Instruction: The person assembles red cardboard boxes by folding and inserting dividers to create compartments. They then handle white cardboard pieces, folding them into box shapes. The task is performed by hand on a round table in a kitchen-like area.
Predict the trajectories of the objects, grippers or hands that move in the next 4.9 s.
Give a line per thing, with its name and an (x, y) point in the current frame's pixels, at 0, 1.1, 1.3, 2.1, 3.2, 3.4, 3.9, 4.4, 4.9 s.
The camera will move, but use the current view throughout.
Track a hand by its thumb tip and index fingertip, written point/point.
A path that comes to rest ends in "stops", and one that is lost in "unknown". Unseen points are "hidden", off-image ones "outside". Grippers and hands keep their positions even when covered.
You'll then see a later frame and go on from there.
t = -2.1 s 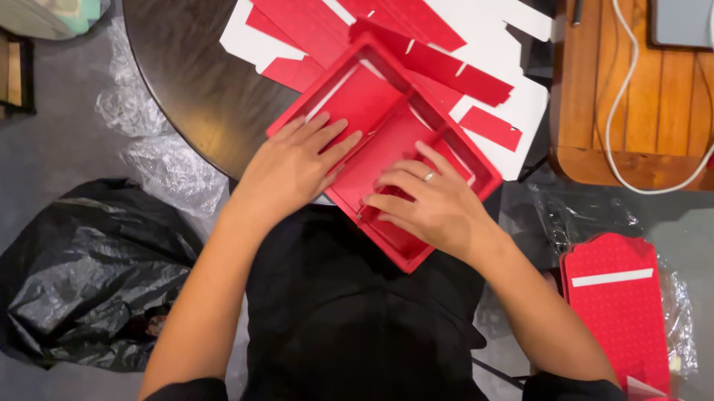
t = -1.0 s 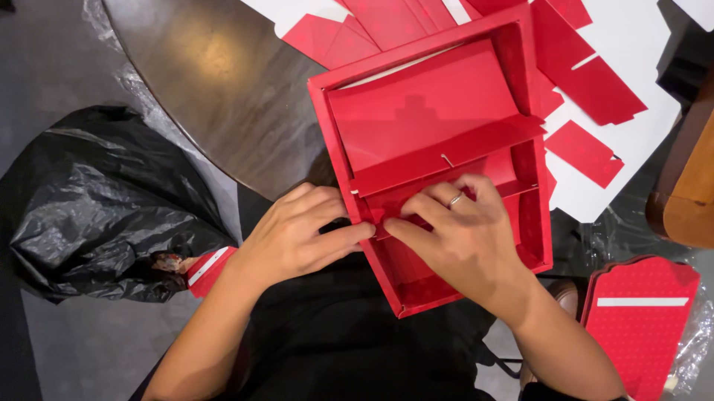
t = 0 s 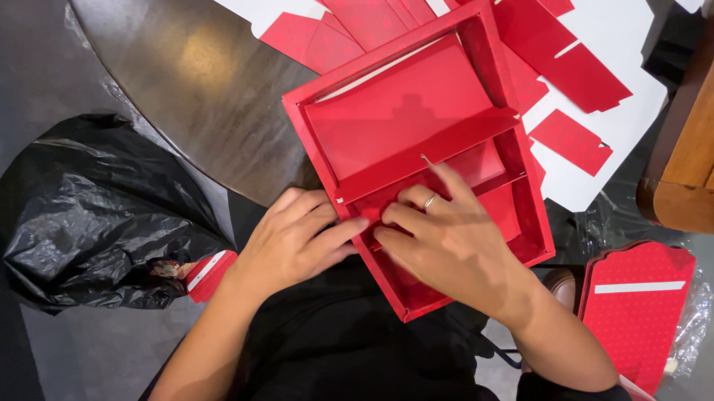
red cardboard box tray: (418, 162) (423, 157) (423, 156) (422, 157) (461, 189) (487, 211) (479, 211) (479, 209) (471, 214)
short red cardboard divider: (450, 211) (446, 205) (446, 205) (446, 205) (489, 182) (501, 193) (496, 201) (495, 206) (502, 209)
short red cardboard divider: (426, 156) (429, 145) (428, 143) (417, 140) (438, 216) (454, 259) (447, 253) (451, 269) (436, 240)
left hand: (351, 246)/(360, 220) (354, 202)/(335, 194) (355, 202)/(332, 194) (328, 187)/(306, 188) (348, 207)/(345, 161) (371, 235)/(366, 193) (369, 218)/(367, 185) (376, 210)/(334, 203) (421, 153)/(429, 110)
right hand: (394, 243)/(380, 229) (377, 184)/(360, 167) (375, 181)/(359, 164) (396, 203)/(377, 173) (467, 215)/(487, 196) (402, 206)/(412, 205) (389, 209)/(399, 210) (394, 241)/(403, 212) (452, 163)/(458, 152)

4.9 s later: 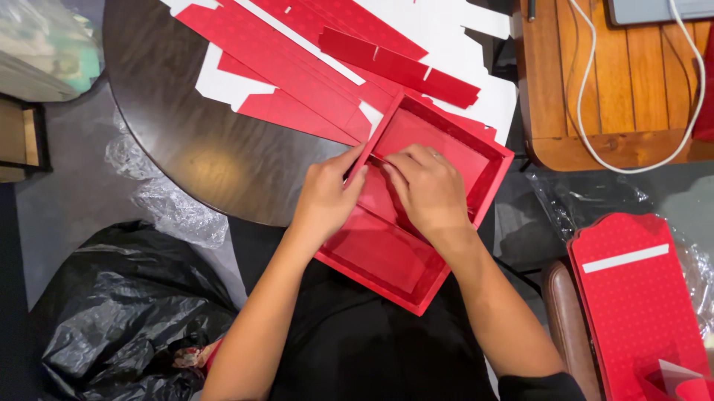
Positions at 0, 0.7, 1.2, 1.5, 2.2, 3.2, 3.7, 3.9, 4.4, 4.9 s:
red cardboard box tray: (411, 200) (413, 202) (412, 203) (413, 201) (411, 203) (418, 221) (396, 243) (394, 244) (385, 237) (377, 244)
short red cardboard divider: (422, 186) (421, 192) (418, 197) (419, 196) (419, 193) (416, 203) (395, 222) (393, 222) (384, 214) (377, 228)
short red cardboard divider: (393, 227) (395, 227) (394, 227) (395, 227) (395, 227) (405, 257) (391, 274) (390, 274) (382, 266) (376, 276)
left hand: (365, 168)/(363, 140) (364, 166)/(365, 140) (365, 167)/(366, 139) (364, 168)/(366, 141) (364, 169)/(367, 141) (369, 233)/(344, 167) (341, 228)/(314, 176) (343, 224)/(315, 173) (334, 217)/(303, 167) (322, 247)/(285, 218)
right hand: (387, 169)/(389, 162) (394, 161)/(399, 166) (379, 156)/(381, 152) (378, 156)/(378, 150) (380, 161)/(382, 153) (505, 214)/(509, 163) (476, 214)/(474, 172) (467, 214)/(470, 171) (438, 209)/(455, 160) (429, 251)/(450, 182)

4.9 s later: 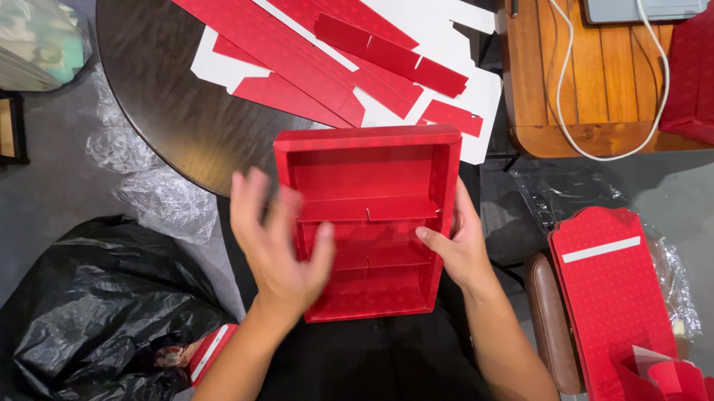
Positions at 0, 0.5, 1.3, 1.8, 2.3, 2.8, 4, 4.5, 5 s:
red cardboard box tray: (368, 226) (355, 238) (353, 239) (358, 242) (354, 245) (345, 247) (368, 242) (378, 244) (366, 243)
short red cardboard divider: (368, 209) (349, 220) (344, 221) (347, 231) (343, 239) (341, 237) (371, 225) (381, 232) (368, 224)
short red cardboard divider: (367, 257) (359, 276) (356, 276) (359, 286) (354, 297) (350, 296) (368, 283) (375, 284) (369, 280)
left hand: (318, 219)/(284, 186) (397, 230)/(399, 212) (396, 233)/(394, 226) (397, 244)/(397, 237) (396, 258)/(394, 248) (389, 253)/(393, 230) (302, 294)/(269, 223) (318, 293)/(289, 233) (306, 277)/(281, 218)
right hand: (418, 231)/(438, 167) (412, 243)/(415, 186) (411, 248)/(413, 189) (419, 253)/(420, 205) (419, 267)/(421, 212) (410, 265)/(412, 212) (482, 237)/(455, 185) (472, 233)/(455, 188) (475, 241)/(446, 187)

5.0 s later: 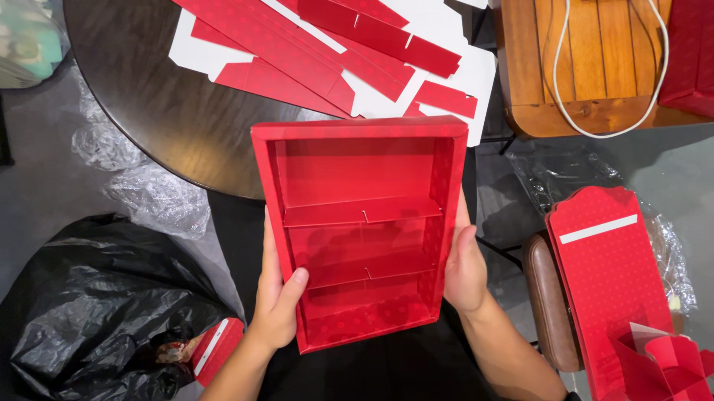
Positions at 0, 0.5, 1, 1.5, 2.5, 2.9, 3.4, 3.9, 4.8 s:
red cardboard box tray: (363, 232) (357, 206) (370, 196) (362, 218) (376, 232) (375, 261) (374, 263) (372, 264) (367, 267)
short red cardboard divider: (364, 212) (354, 177) (363, 168) (358, 186) (372, 202) (372, 232) (370, 232) (366, 234) (359, 235)
short red cardboard divider: (367, 268) (361, 241) (371, 227) (366, 249) (374, 264) (373, 289) (376, 290) (374, 292) (369, 294)
left hand: (303, 268)/(274, 210) (278, 223)/(272, 176) (297, 214)/(286, 168) (292, 221)/(267, 164) (304, 233)/(286, 176) (286, 183)/(298, 148) (287, 171)/(304, 161) (280, 168)/(298, 164) (305, 169)/(296, 166)
right hand: (474, 225)/(443, 171) (446, 190)/(426, 153) (450, 181)/(429, 148) (446, 199)/(430, 155) (479, 199)/(472, 139) (449, 178)/(443, 146) (441, 161)/(434, 146) (436, 149)/(430, 147) (406, 154)/(416, 147)

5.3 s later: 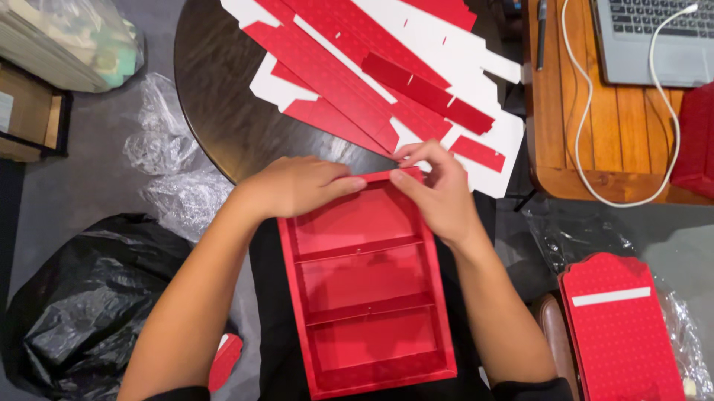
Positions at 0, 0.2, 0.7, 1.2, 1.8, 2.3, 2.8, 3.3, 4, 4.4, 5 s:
red cardboard box tray: (366, 284) (337, 246) (336, 164) (349, 150) stops
long red slotted divider strip: (428, 95) (428, 95) (451, 80) (398, 254) (355, 143) (347, 140) (346, 140) (346, 141) (348, 143) stops
short red cardboard divider: (358, 248) (322, 227) (311, 163) (324, 154) stops
short red cardboard divider: (369, 309) (348, 271) (362, 156) (370, 145) stops
left hand: (363, 183)/(346, 189) (298, 169)/(295, 176) (250, 172)/(252, 154) (387, 288)/(415, 272) (296, 163)/(301, 148) (297, 147)/(294, 139) (296, 148)/(295, 136) (295, 151)/(298, 138) (313, 153)/(310, 148) (322, 150)/(313, 145) (325, 152)/(318, 148)
right hand: (391, 175)/(401, 165) (385, 134)/(382, 118) (450, 93)/(464, 81) (423, 309)/(422, 274) (400, 139)/(403, 129) (388, 138)/(392, 132) (387, 140)/(387, 134) (387, 140)/(387, 135) (383, 142)/(378, 132) (374, 135)/(379, 128) (379, 137)/(384, 127)

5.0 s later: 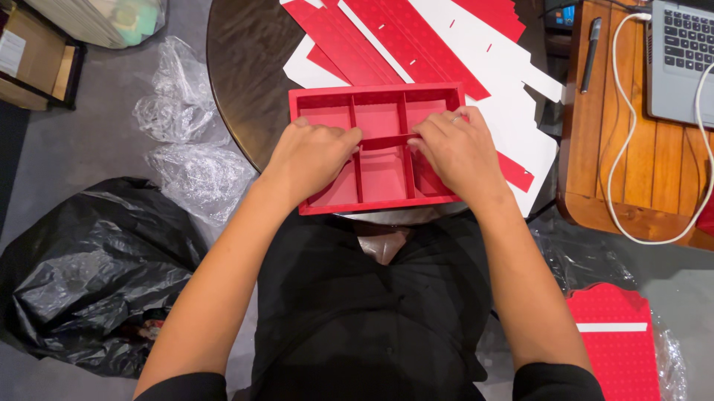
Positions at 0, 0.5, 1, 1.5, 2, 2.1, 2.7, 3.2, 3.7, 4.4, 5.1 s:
left hand: (354, 148)/(347, 143) (349, 146)/(347, 142) (349, 151)/(342, 146) (353, 152)/(347, 145) (355, 152)/(350, 146) (358, 150)/(354, 144) (354, 153)/(350, 147) (353, 154)/(348, 149) (355, 154)/(351, 147) (352, 157)/(342, 150) (366, 178)/(357, 147)
right hand: (412, 141)/(420, 131) (409, 142)/(418, 133) (404, 146)/(414, 137) (403, 144)/(412, 138) (408, 148)/(409, 137) (416, 150)/(415, 135) (418, 152)/(421, 144) (416, 150)/(416, 143) (394, 157)/(400, 138) (374, 154)/(377, 145) (368, 159)/(368, 147)

